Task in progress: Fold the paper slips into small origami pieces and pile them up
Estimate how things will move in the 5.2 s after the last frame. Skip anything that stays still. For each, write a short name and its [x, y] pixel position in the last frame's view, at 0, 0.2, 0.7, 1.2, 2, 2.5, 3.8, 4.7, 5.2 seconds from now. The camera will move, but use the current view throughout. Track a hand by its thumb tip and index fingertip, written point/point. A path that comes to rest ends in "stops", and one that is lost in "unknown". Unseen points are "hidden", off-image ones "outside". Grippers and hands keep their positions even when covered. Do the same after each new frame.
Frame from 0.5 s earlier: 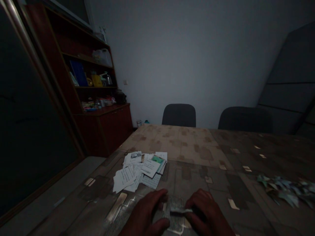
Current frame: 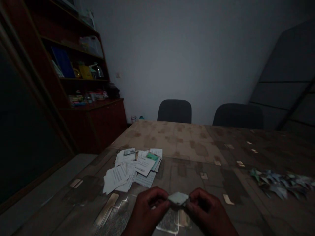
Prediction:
folded printed paper slip: [178, 199] [178, 203] [177, 211] [178, 211] [178, 213] [178, 213] [177, 211] [179, 213] [178, 216]
left hand: [169, 202]/[169, 204] [170, 204]/[171, 207] [170, 212]/[174, 213] [173, 216]/[177, 217] [174, 227]/[182, 213] [176, 226]/[181, 214] [176, 217]/[176, 214] [174, 211]/[180, 212] [175, 215]/[178, 217]
right hand: [186, 202]/[189, 206] [184, 205]/[187, 210] [182, 210]/[183, 215] [182, 212]/[181, 216] [183, 211]/[183, 214] [183, 211]/[183, 215] [183, 212]/[183, 214] [184, 210]/[184, 212] [181, 215]/[182, 219]

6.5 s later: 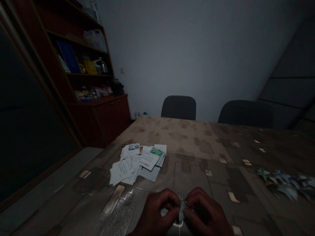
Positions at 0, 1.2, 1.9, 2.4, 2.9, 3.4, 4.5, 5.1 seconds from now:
right hand: [187, 209]/[188, 212] [189, 207]/[186, 202] [187, 206]/[189, 210] [186, 207]/[189, 210] [186, 208]/[189, 210] [188, 206]/[188, 206] [189, 205]/[190, 211] [190, 200]/[192, 205]

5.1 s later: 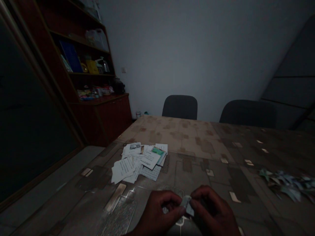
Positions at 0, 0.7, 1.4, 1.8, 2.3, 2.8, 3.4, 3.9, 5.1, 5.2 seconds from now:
folded printed paper slip: [187, 205] [185, 205] [185, 208] [185, 198] [182, 195] [185, 196] [185, 199] [183, 205] [182, 213] [182, 213]
left hand: [182, 210]/[184, 212] [181, 206]/[181, 212] [179, 208]/[178, 216] [176, 201]/[175, 208] [179, 194]/[174, 202] [179, 198]/[177, 199] [180, 200]/[181, 204] [178, 202]/[178, 206] [180, 204]/[180, 214] [178, 203]/[179, 213]
right hand: [192, 199]/[193, 204] [189, 202]/[190, 210] [186, 203]/[188, 209] [191, 193]/[189, 194] [190, 191]/[194, 205] [186, 199]/[189, 209] [192, 190]/[192, 206] [189, 204]/[187, 201] [187, 207]/[188, 213] [188, 205]/[187, 211]

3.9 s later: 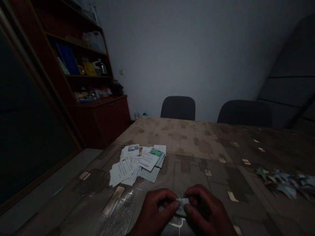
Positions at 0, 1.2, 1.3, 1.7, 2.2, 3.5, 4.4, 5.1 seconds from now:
folded printed paper slip: [182, 206] [181, 214] [181, 214] [180, 215] [180, 211] [182, 213] [185, 211] [189, 215]
left hand: [177, 203]/[177, 208] [179, 205]/[179, 215] [177, 204]/[178, 215] [174, 206]/[176, 216] [173, 204]/[176, 213] [180, 207]/[179, 217] [182, 218]/[185, 215] [180, 212]/[186, 213]
right hand: [188, 205]/[186, 202] [186, 208]/[186, 214] [187, 206]/[186, 212] [187, 209]/[185, 211] [188, 208]/[186, 209] [185, 205]/[185, 211] [189, 202]/[191, 210] [194, 204]/[194, 211]

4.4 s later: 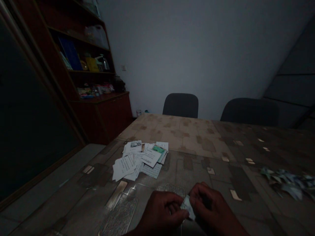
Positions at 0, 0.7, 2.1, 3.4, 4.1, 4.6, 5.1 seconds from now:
folded printed paper slip: [188, 207] [191, 211] stops
left hand: [184, 214]/[187, 211] [182, 208]/[188, 209] [185, 213]/[186, 214] [187, 216]/[191, 211] [182, 214]/[187, 218] [189, 208]/[190, 210] [190, 209]/[189, 211]
right hand: [191, 199]/[193, 207] [196, 201]/[195, 207] [195, 203]/[195, 205] [201, 219]/[195, 205] [205, 211]/[197, 206] [199, 203]/[197, 210] [198, 201]/[196, 208]

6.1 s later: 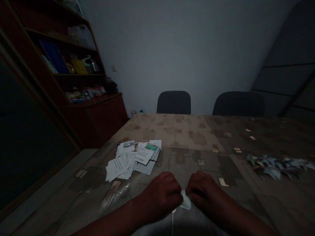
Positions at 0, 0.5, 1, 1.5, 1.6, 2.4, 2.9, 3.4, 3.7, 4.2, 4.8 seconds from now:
left hand: [183, 198]/[179, 203] [185, 207]/[181, 208] [179, 203]/[179, 205] [177, 206]/[180, 205] [176, 206]/[180, 206] [177, 204]/[179, 204] [176, 203]/[179, 204] [172, 203]/[178, 201] [176, 205]/[180, 209] [175, 210]/[181, 211] [171, 202]/[178, 195]
right hand: [193, 194]/[190, 201] [194, 217]/[188, 210] [195, 212]/[190, 211] [196, 210]/[191, 213] [196, 210]/[193, 214] [196, 207]/[192, 209] [197, 207]/[195, 209] [193, 208]/[191, 207] [193, 208]/[191, 207] [194, 207]/[191, 206] [189, 203]/[185, 201]

